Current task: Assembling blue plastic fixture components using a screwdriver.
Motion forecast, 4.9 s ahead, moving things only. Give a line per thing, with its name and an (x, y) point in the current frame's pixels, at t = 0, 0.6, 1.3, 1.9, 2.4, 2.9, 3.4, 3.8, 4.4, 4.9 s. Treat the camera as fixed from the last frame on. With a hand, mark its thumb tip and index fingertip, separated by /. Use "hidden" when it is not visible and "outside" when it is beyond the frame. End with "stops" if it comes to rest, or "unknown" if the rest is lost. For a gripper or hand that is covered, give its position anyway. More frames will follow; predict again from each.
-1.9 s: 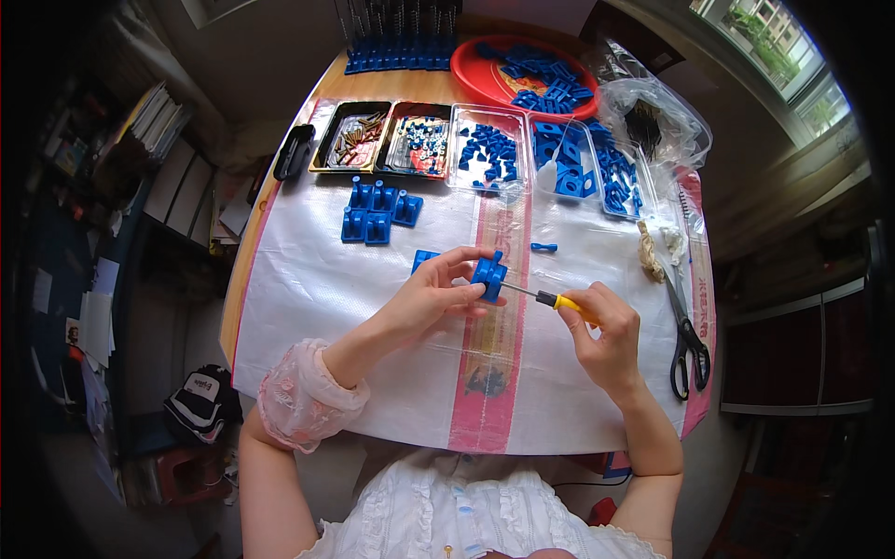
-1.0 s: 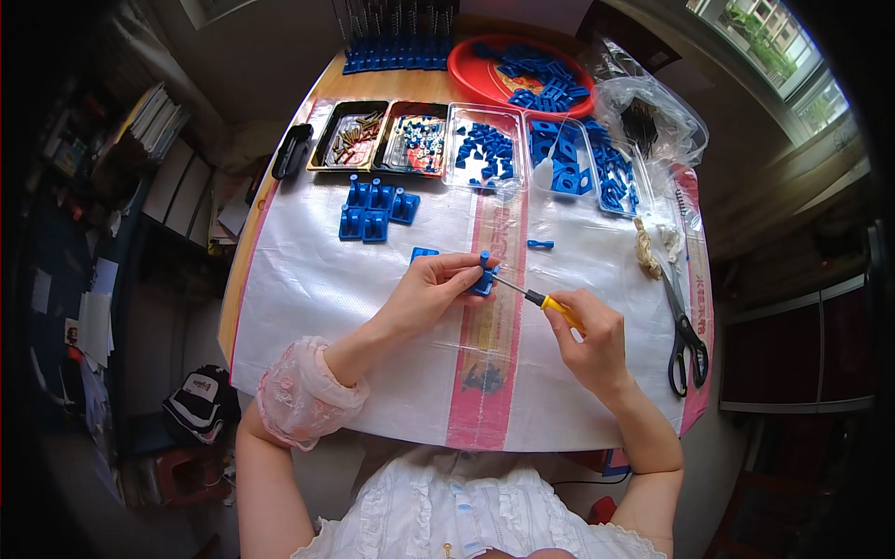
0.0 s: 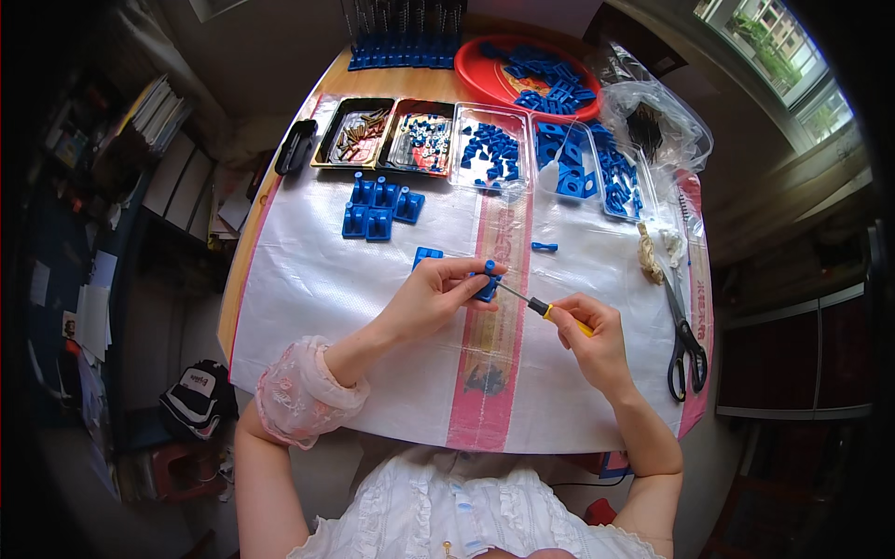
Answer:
left hand: (484, 279)/(504, 268) (486, 277)/(501, 268) (483, 273)/(489, 272) (487, 284)/(492, 281) (486, 281)/(491, 276) (488, 288)/(491, 284) (489, 291)/(492, 285) (488, 287)/(493, 282) (493, 293)/(499, 271) (486, 277)/(493, 270)
right hand: (552, 311)/(548, 315) (544, 316)/(559, 308) (537, 326)/(556, 321) (537, 327)/(555, 328) (541, 319)/(548, 324) (543, 320)/(548, 327) (543, 319)/(546, 335) (544, 315)/(546, 334) (539, 320)/(552, 323) (540, 318)/(555, 317)

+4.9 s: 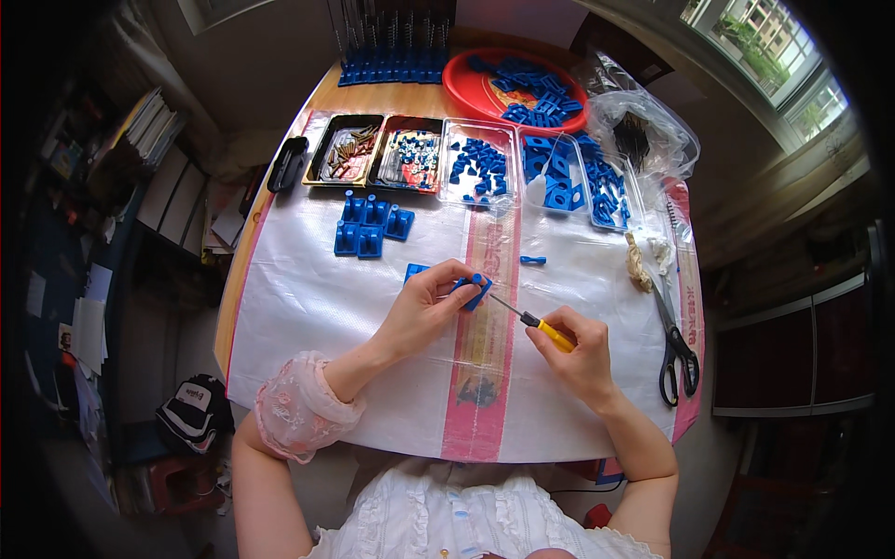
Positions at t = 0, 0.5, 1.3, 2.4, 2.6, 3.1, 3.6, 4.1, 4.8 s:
yellow and black screwdriver: (538, 324) (548, 321) (540, 326) (531, 352) (529, 355) (539, 336) (535, 317) (537, 321) (532, 334)
blue plastic fixture with lever: (473, 291) (484, 310) (493, 315) (500, 345) (499, 345) (493, 303) (479, 285) (479, 289) (475, 300)
left hand: (476, 291)/(483, 284) (480, 295)/(498, 302) (487, 307)/(500, 299) (499, 366)/(510, 340) (498, 365)/(509, 342) (487, 309)/(497, 292) (467, 280)/(478, 265) (477, 289)/(485, 279) (477, 298)/(488, 295)
right hand: (530, 330)/(545, 329) (539, 329)/(549, 320) (529, 332)/(541, 321) (511, 355)/(517, 343) (512, 358)/(516, 344) (528, 347)/(541, 324) (538, 330)/(547, 316) (543, 331)/(546, 318) (541, 340)/(541, 335)

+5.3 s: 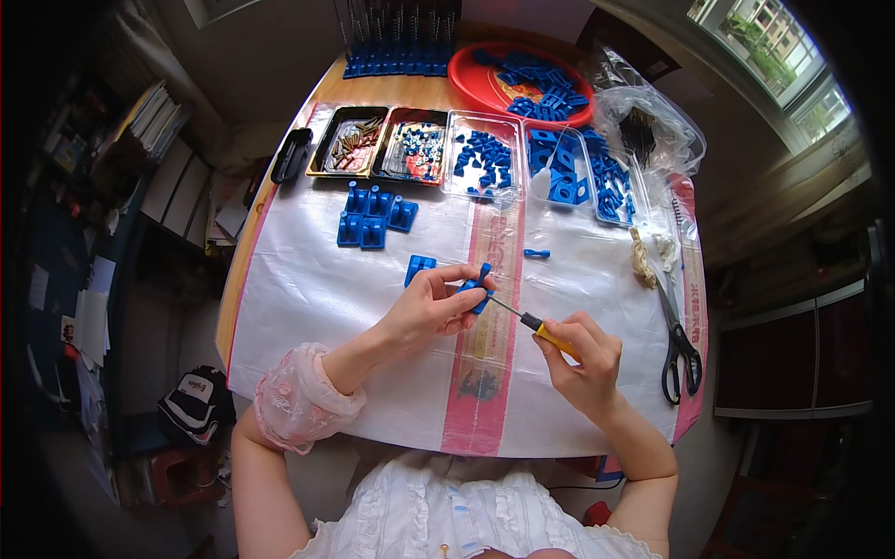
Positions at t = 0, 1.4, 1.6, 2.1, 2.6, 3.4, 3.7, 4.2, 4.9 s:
blue plastic fixture with lever: (478, 292) (507, 328) (508, 330) (507, 329) (505, 328) (485, 289) (492, 299) (496, 309) (508, 337)
left hand: (484, 294)/(494, 287) (509, 350)/(512, 316) (507, 350)/(514, 318) (507, 349)/(514, 316) (509, 340)/(515, 318) (475, 276)/(496, 275) (484, 284)/(504, 281) (491, 292)/(506, 292) (510, 352)/(523, 328)
right hand: (540, 335)/(549, 325) (524, 333)/(531, 325) (521, 337)/(530, 325) (524, 337)/(534, 325) (522, 340)/(529, 320) (528, 329)/(537, 303) (529, 328)/(536, 307) (527, 329)/(535, 309) (525, 337)/(532, 324)

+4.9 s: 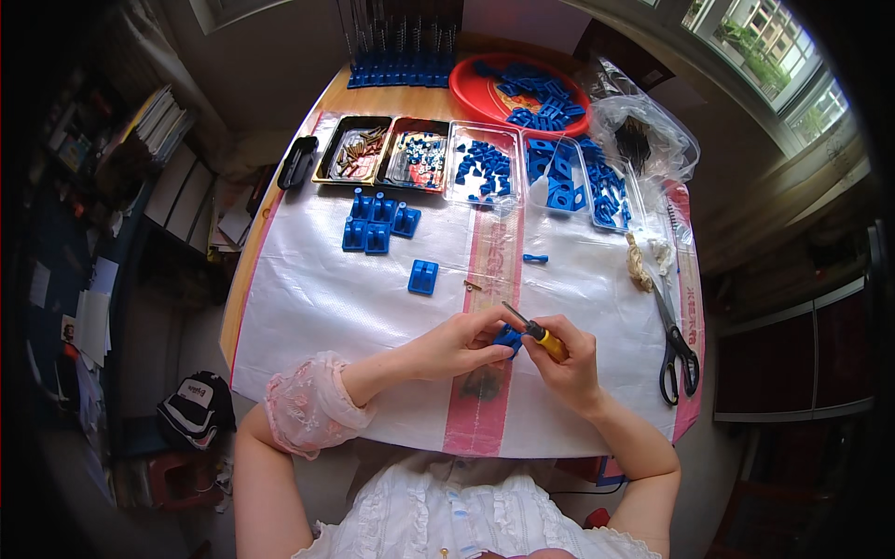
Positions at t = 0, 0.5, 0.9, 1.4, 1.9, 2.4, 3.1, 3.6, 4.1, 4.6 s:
blue plastic fixture with lever: (508, 340) (507, 336) (505, 337) (494, 297) (485, 289) stops
left hand: (510, 353)/(522, 331) (512, 354)/(521, 330) (510, 352)/(519, 331) (491, 305)/(501, 284) (475, 285)/(489, 274) (476, 284)/(485, 266) (481, 294)/(487, 276) (480, 291)/(490, 281) stops
right hand: (524, 339)/(531, 326) (524, 337)/(531, 325) (523, 339)/(530, 324) (532, 333)/(546, 292) (527, 329)/(537, 316) stops

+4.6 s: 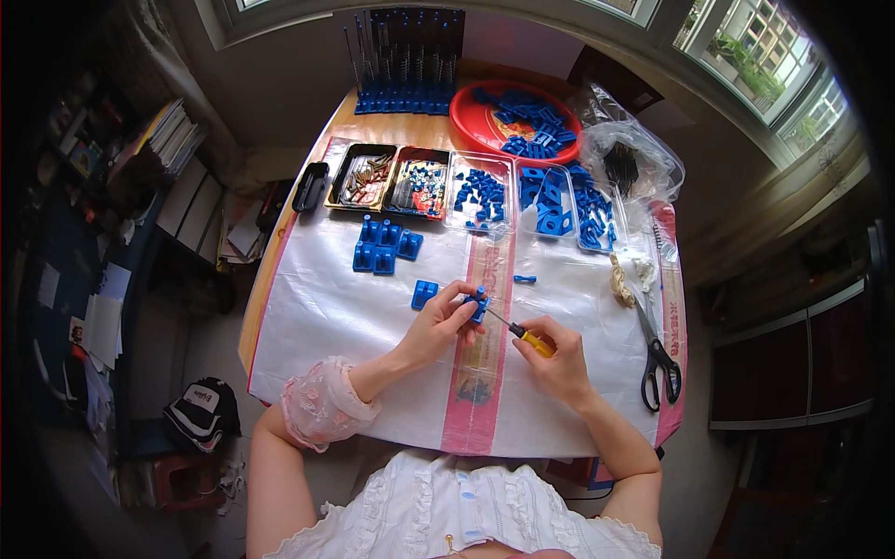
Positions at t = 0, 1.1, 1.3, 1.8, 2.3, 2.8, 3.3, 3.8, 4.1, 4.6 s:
left hand: (473, 304)/(482, 296) (480, 313)/(485, 302) (480, 315)/(485, 303) (479, 317)/(485, 306) (479, 316)/(484, 304) (482, 318)/(485, 308) (481, 318)/(485, 309) (479, 318)/(482, 310) stops
right hand: (517, 342)/(525, 330) (521, 339)/(509, 348) (521, 341)/(509, 352) (516, 346)/(510, 347) (515, 348)/(517, 345) (526, 339)/(524, 357) stops

